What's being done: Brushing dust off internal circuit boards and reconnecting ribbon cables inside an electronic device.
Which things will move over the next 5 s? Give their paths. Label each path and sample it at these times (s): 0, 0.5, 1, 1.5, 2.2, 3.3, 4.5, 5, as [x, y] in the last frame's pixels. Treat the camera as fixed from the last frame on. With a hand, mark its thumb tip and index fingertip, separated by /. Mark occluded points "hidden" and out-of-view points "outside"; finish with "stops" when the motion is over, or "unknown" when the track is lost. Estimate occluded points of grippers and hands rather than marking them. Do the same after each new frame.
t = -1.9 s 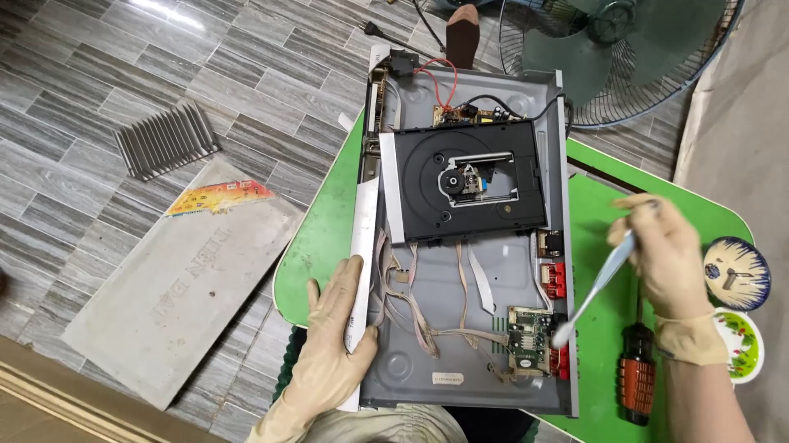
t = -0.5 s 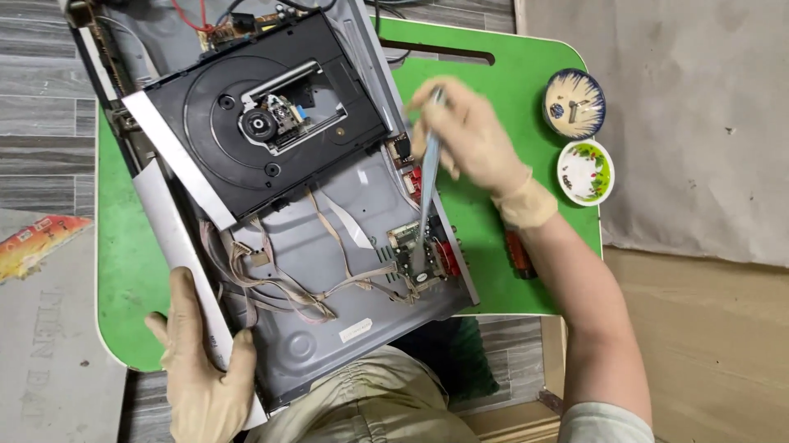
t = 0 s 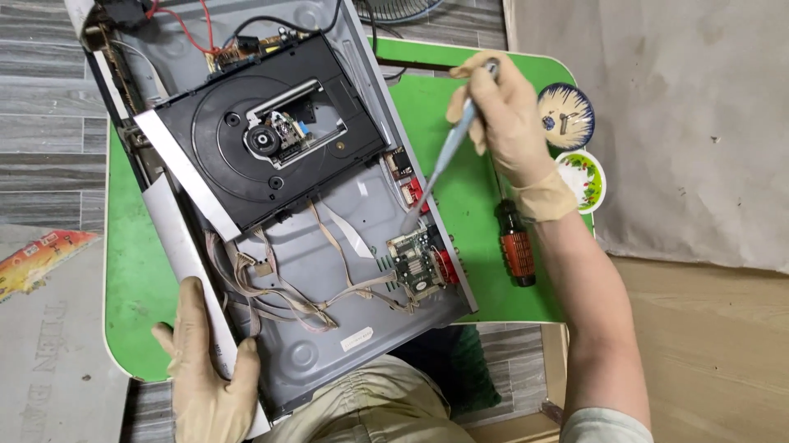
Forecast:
light blue toothbrush: [450, 145] [463, 191] [456, 178] [435, 157] [441, 187] [468, 176] [465, 186] [451, 205]
left hand: [249, 348]/[192, 278] [250, 346]/[192, 277] [250, 349]/[193, 279] [249, 348]/[192, 275] [250, 341]/[201, 279] [376, 369]/[330, 298] [366, 367]/[360, 302] [361, 364]/[359, 301]
right hand: [476, 72]/[458, 76] [452, 117]/[441, 127] [456, 104]/[448, 108] [456, 88]/[446, 92] [454, 110]/[447, 119] [497, 101]/[491, 110] [462, 114]/[460, 120] [446, 159]/[446, 161]

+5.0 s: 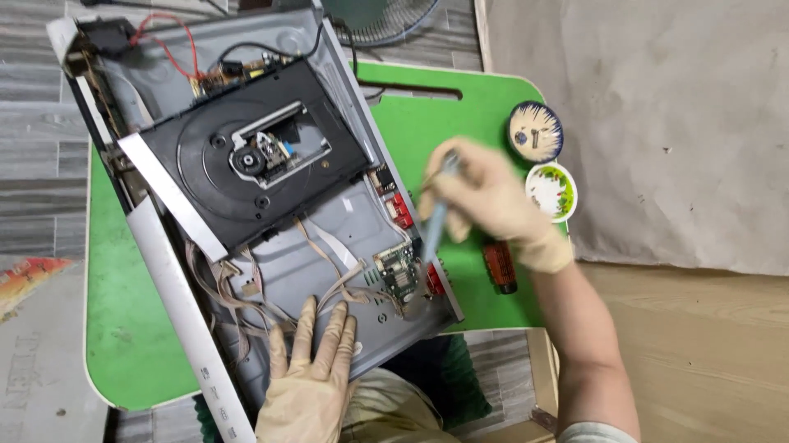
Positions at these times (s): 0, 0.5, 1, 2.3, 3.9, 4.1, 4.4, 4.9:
light blue toothbrush: [436, 221] [493, 206] [425, 256] [467, 317] [465, 336] [498, 354] [529, 342] [524, 301]
left hand: [356, 382]/[351, 319] [357, 386]/[352, 320] [358, 383]/[352, 320] [354, 381]/[351, 319] [410, 385]/[394, 307] [396, 381]/[385, 309] [382, 384]/[381, 323] [385, 385]/[383, 326]
right hand: [429, 179]/[430, 181] [517, 205]/[524, 186] [423, 275]/[448, 305] [517, 386]/[490, 365] [524, 375]/[509, 373] [578, 394]/[536, 398] [640, 378]/[577, 392] [587, 291]/[572, 329]

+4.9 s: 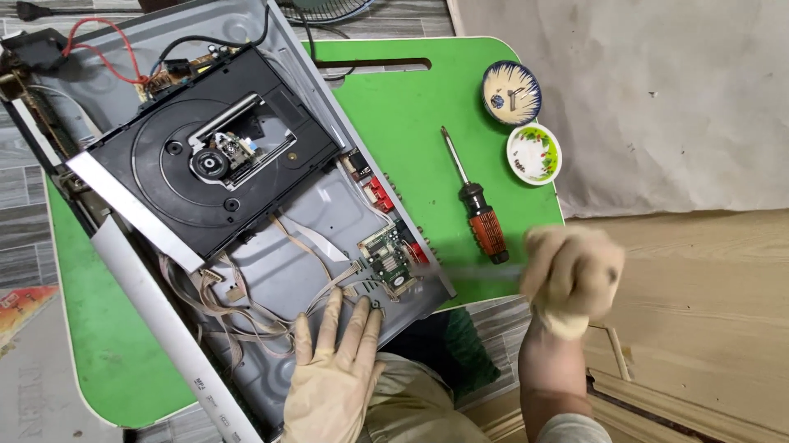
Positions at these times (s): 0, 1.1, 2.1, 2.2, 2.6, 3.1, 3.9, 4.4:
light blue toothbrush: [512, 272] [473, 283] [386, 245] [374, 261] [357, 284] [336, 288] [446, 281] [470, 247]
left hand: [386, 369]/[377, 312] [375, 368]/[359, 322] [204, 395]/[226, 330] [256, 387]/[201, 338] [156, 398]/[112, 344] [179, 381]/[139, 330] [225, 366]/[171, 324] [262, 357]/[222, 313]
right hand: [574, 254]/[562, 295] [569, 264]/[537, 297] [396, 286]/[385, 269] [384, 293]/[371, 277] [396, 324]/[388, 316] [361, 336]/[349, 332] [500, 286]/[503, 293] [522, 258]/[515, 262]

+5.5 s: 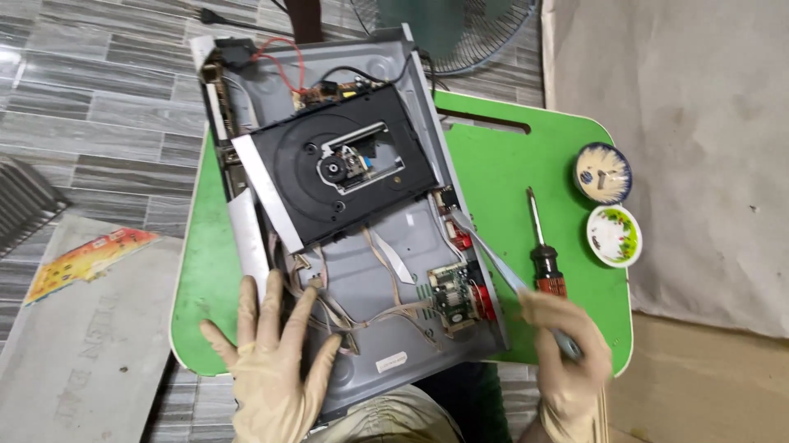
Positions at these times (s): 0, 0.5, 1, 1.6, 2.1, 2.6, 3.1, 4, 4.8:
light blue toothbrush: [510, 279] [557, 292] [504, 248] [540, 284] [540, 328] [536, 304] [531, 333] [583, 370] [640, 293]
bunch of grey-pink wires with connectors: [348, 325] [348, 325] [348, 325] [348, 325] [348, 325] [348, 325] [348, 325] [348, 325] [381, 315]
left hand: [340, 340]/[315, 288] [385, 370]/[384, 337] [376, 362]/[374, 321] [363, 360]/[366, 319] [368, 367]/[365, 329] [370, 362]/[368, 331] [369, 359]/[369, 329] [346, 356]/[351, 311] [372, 313]/[367, 314]
right hand: [542, 323]/[530, 316] [591, 317]/[599, 315] [522, 283]/[523, 279] [572, 320]/[577, 331] [591, 351]/[596, 351] [581, 324]/[589, 334] [583, 345]/[587, 355] [648, 400]/[647, 409] [632, 353]/[643, 309]

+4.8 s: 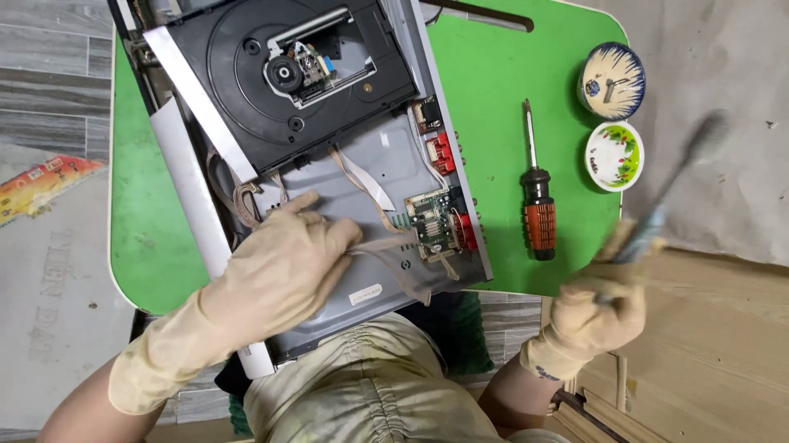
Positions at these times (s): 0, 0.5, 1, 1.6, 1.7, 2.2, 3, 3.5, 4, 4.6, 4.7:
light blue toothbrush: [653, 219] [399, 244] [489, 193] [425, 218] [375, 221] [407, 297] [489, 116] stops
white flat ribbon cable: [369, 183] [369, 183] [369, 183] [369, 183] [369, 183] [369, 183] [369, 183] [369, 183] [369, 183] [386, 184] [387, 183]
bunch of grey-pink wires with connectors: [357, 249] [328, 199] [315, 192] [288, 186] [287, 187] [277, 190] [293, 260] [294, 261] [283, 243] [360, 262] [360, 262]
narrow beige wire cable: [362, 191] [362, 191] [362, 191] [362, 191] [362, 191] [362, 191] [362, 191] [382, 191] [371, 201] [380, 193] [380, 192]
left hand: [348, 247]/[342, 248] [332, 222]/[360, 194] [326, 208]/[354, 186] [295, 182]/[340, 172] [292, 180]/[330, 145] [276, 172]/[310, 133] [360, 310]/[390, 291] [394, 335]/[417, 269] [394, 299]/[396, 284] [403, 290]/[403, 247] [406, 298]/[402, 241]
right hand: [629, 282]/[649, 237] [453, 274]/[425, 256] [496, 237]/[488, 223] [450, 261]/[435, 223] [408, 274]/[395, 226] [453, 327]/[438, 291] [501, 169]/[506, 141] [424, 240]/[424, 228] [397, 254]/[384, 241] [408, 209]/[414, 184] [405, 210]/[409, 191]

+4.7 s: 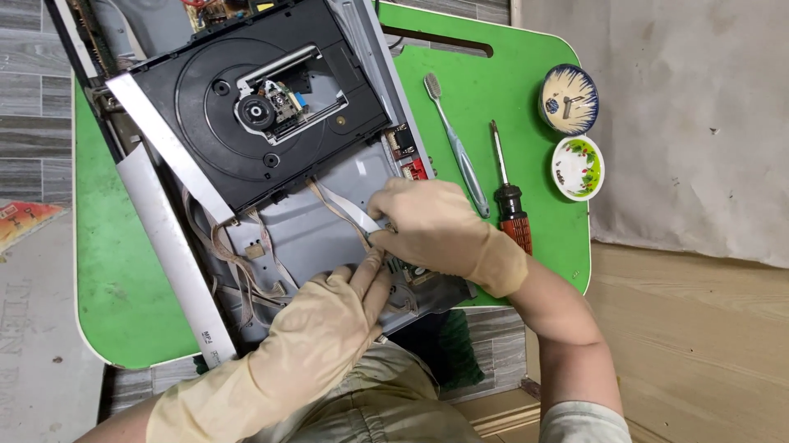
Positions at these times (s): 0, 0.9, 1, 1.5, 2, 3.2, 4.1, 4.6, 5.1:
white flat ribbon cable: [355, 212] [395, 185] [400, 193] [402, 199] [403, 199] [398, 204] stops
narrow beige wire cable: [349, 220] [332, 246] [330, 249] [321, 263] stops
left hand: [384, 324]/[376, 267] [370, 212]/[367, 195] [378, 196]/[392, 162] [396, 188]/[387, 198] [395, 184]/[391, 199] [402, 213]/[396, 206] [400, 201]/[399, 202] stops
right hand: [376, 235]/[378, 217] [412, 206]/[406, 200] [411, 208]/[406, 202] [411, 205]/[411, 200] [409, 207]/[411, 213] stops

